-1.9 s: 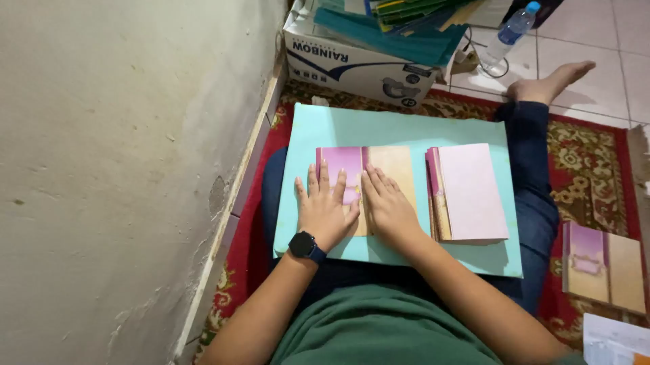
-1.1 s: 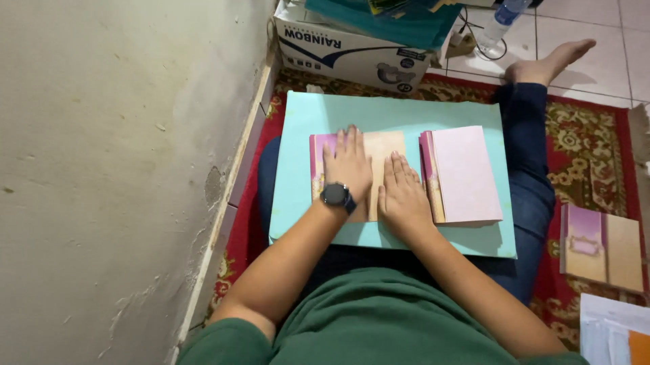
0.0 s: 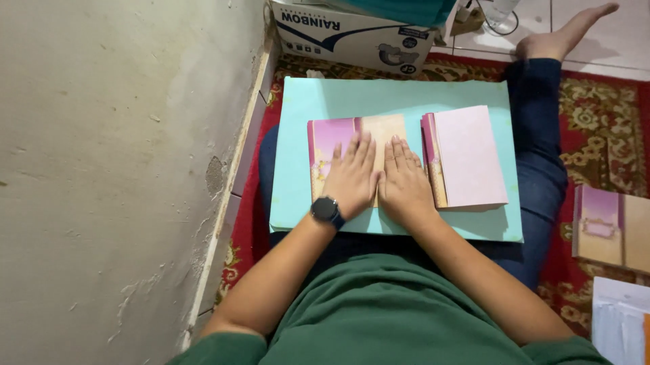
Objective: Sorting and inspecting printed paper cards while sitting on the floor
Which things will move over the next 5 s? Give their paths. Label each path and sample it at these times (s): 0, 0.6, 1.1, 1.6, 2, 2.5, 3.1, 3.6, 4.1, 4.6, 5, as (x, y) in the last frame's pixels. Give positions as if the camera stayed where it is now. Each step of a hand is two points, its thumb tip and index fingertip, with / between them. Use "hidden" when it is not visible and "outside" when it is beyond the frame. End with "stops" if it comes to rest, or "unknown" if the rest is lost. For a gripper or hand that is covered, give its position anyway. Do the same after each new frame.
pink and gold folded card: (465, 157) (465, 157) (465, 157) (465, 157) (463, 155) (456, 158) (385, 138) (366, 162) (363, 162) stops
left hand: (378, 172)/(374, 142) (377, 162)/(371, 132) (370, 154)/(362, 125) (372, 173)/(365, 143) (371, 172)/(365, 141) (367, 175)/(363, 144) (283, 139)/(287, 111) (356, 177)/(340, 149) (358, 181)/(340, 148) (360, 180)/(337, 146) (351, 175)/(338, 146)
right hand: (381, 175)/(389, 145) (386, 174)/(392, 146) (385, 176)/(391, 146) (395, 173)/(395, 146) (428, 185)/(469, 156) (464, 176)/(464, 159) (424, 172)/(443, 133) (412, 187)/(422, 147) (405, 185)/(413, 150) (400, 194)/(405, 176) (365, 160)/(360, 128)

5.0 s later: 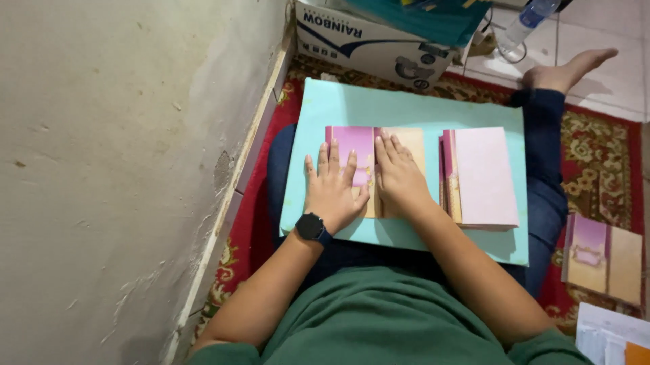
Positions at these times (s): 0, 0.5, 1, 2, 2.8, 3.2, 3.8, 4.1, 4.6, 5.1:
left hand: (365, 186)/(353, 154) (365, 186)/(354, 156) (372, 181)/(370, 156) (384, 145)/(380, 116) (384, 157)/(380, 126) (384, 154)/(380, 125) (387, 192)/(388, 159) (386, 189)/(384, 155) stops
right hand: (378, 171)/(377, 138) (383, 161)/(372, 130) (395, 188)/(398, 159) (399, 190)/(404, 160) (398, 191)/(402, 160) (393, 189)/(405, 159) (391, 194)/(403, 163) (391, 189)/(406, 159) (435, 197)/(447, 174) (466, 197)/(480, 188)

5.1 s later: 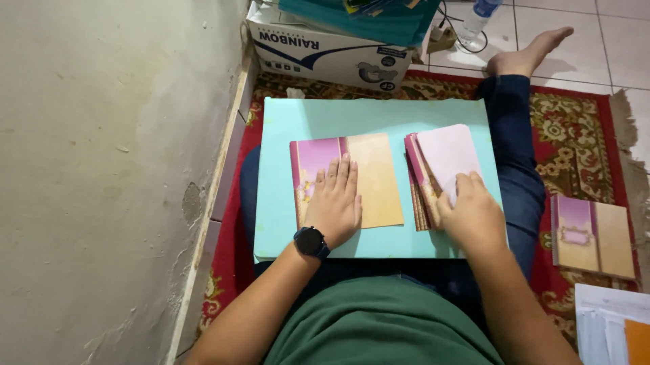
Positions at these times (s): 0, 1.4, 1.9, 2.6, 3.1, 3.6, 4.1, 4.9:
pink and gold folded card: (448, 174) (363, 182) (358, 180) (356, 182) (350, 191) (352, 181) stops
left hand: (358, 197)/(355, 163) (336, 190)/(312, 158) (337, 191)/(312, 158) (342, 195)/(314, 160) (346, 212)/(312, 170) (349, 200)/(316, 161) (361, 174)/(355, 146) (353, 201)/(347, 171)
right hand: (445, 196)/(459, 185) (406, 194)/(412, 157) (402, 193)/(406, 159) (399, 196)/(403, 165) (360, 213)/(351, 189) (360, 188)/(355, 156) (372, 189)/(369, 157) (356, 183)/(345, 152)

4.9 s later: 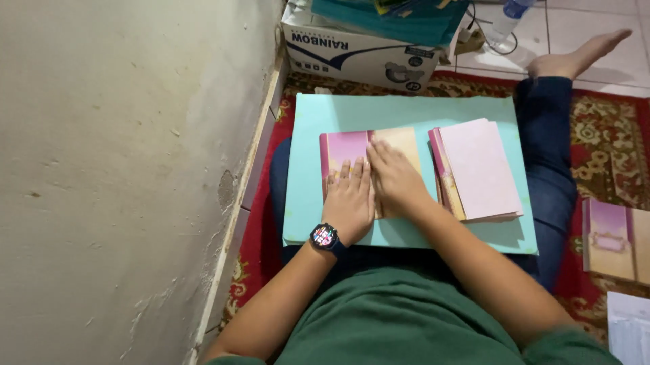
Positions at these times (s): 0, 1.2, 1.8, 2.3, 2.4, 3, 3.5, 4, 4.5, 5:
pink and gold folded card: (475, 169) (475, 169) (475, 169) (475, 169) (475, 169) (475, 169) (475, 169) (474, 169) (465, 155) (390, 154)
left hand: (373, 191)/(368, 163) (387, 158)/(380, 132) (388, 211)/(385, 179) (386, 164)/(379, 138) (385, 187)/(379, 159) (380, 206)/(377, 174) (380, 147)/(375, 122) (361, 177)/(357, 144) (327, 180)/(317, 150) (316, 167)/(311, 145)
right hand: (376, 174)/(367, 145) (392, 186)/(392, 152) (393, 182)/(392, 151) (393, 183)/(392, 154) (391, 183)/(391, 153) (381, 169)/(389, 141) (392, 183)/(399, 154) (447, 197)/(485, 170) (506, 168)/(505, 173) (428, 181)/(444, 149)

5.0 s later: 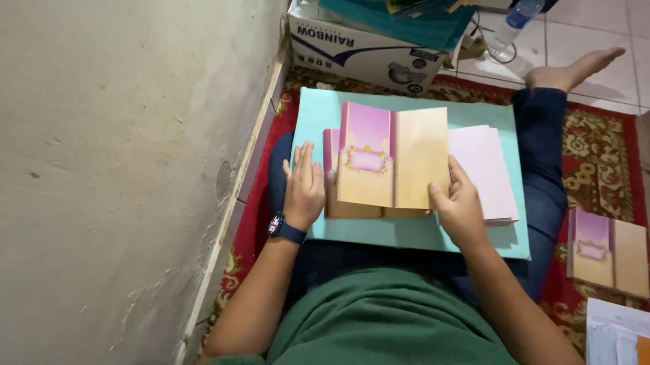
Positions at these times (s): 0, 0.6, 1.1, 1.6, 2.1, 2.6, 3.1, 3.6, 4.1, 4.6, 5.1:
pink and gold folded card: (394, 156) (374, 169) (374, 171) stops
left hand: (318, 165)/(314, 143) (350, 179)/(329, 150) (354, 185)/(332, 152) (352, 185)/(330, 151) (356, 188)/(334, 152) (369, 152)/(375, 127) (369, 147)/(369, 124) (369, 150)/(370, 126) (374, 156)/(372, 132) (379, 149)/(376, 122) (378, 164)/(374, 137)
right hand: (432, 185)/(448, 155) (415, 189)/(425, 161) (413, 190)/(424, 162) (373, 182)/(364, 155) (378, 173)/(372, 141) (379, 184)/(375, 150) (379, 165)/(375, 135) (378, 168)/(377, 135) (388, 189)/(384, 154) (386, 189)/(385, 154) (387, 170)/(393, 143)

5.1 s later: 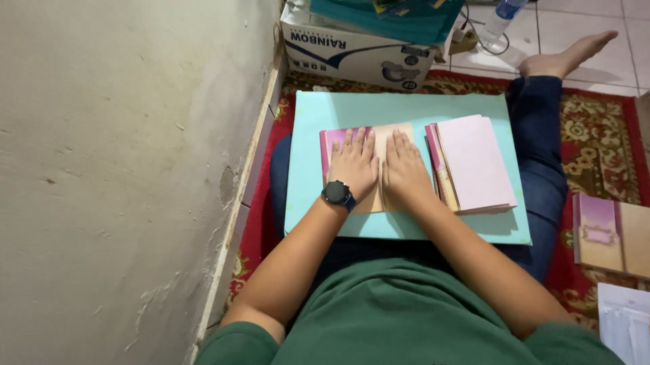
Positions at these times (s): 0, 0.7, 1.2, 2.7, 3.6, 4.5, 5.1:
pink and gold folded card: (471, 163) (471, 163) (471, 163) (527, 134) (371, 160) stops
left hand: (376, 159)/(371, 133) (378, 155)/(371, 129) (379, 174)/(373, 144) (376, 173)/(370, 146) (346, 173)/(333, 150) (357, 181)/(335, 150) (356, 181)/(337, 151)
right hand: (385, 164)/(390, 138) (387, 178)/(394, 151) (400, 176)/(399, 162) (572, 157)/(581, 145) (410, 172)/(424, 141) (380, 174)/(366, 143) (394, 177)/(384, 146)

